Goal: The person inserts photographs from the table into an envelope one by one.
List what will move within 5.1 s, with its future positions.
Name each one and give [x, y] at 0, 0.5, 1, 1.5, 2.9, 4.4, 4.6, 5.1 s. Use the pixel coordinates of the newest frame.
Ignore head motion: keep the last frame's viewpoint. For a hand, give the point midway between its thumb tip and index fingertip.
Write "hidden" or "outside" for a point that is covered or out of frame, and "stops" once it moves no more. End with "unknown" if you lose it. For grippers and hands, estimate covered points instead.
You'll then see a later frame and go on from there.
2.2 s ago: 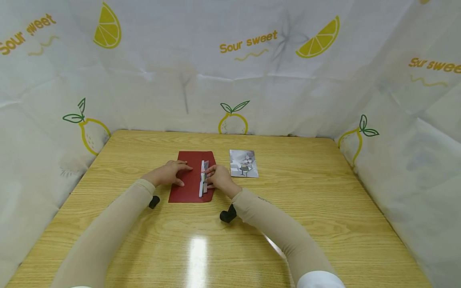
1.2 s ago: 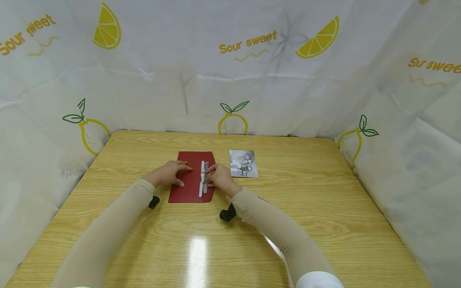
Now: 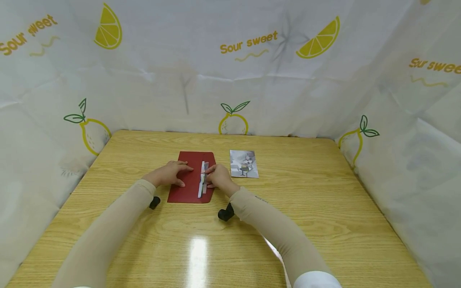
printed photograph: [244, 164] [244, 164] [244, 164] [244, 164] [244, 164] [243, 160] [237, 158] [223, 165]
right hand: [210, 176] [211, 176] [210, 176] [215, 173] [260, 169] [258, 164] [255, 163] [240, 171]

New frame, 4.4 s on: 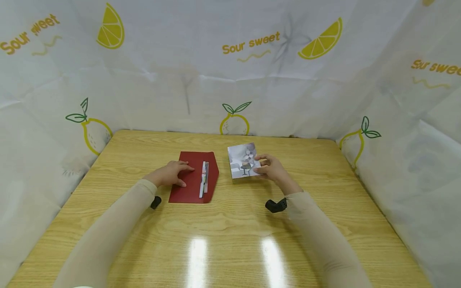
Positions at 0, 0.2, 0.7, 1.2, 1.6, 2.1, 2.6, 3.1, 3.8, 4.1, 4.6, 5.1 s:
printed photograph: [244, 161] [239, 159] [225, 166] [220, 173] [219, 173] [220, 171] [218, 175] [218, 178] [217, 180] stops
right hand: [259, 165] [256, 164] [241, 172] [234, 179] [234, 181] [234, 179] [232, 183] [230, 184] [229, 186] [229, 183] stops

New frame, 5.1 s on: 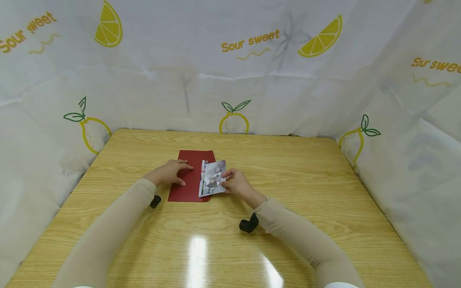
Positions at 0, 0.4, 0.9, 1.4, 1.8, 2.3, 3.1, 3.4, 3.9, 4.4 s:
right hand: [226, 182] [222, 180] [219, 179] [221, 178] [218, 176] [215, 178] [213, 178] stops

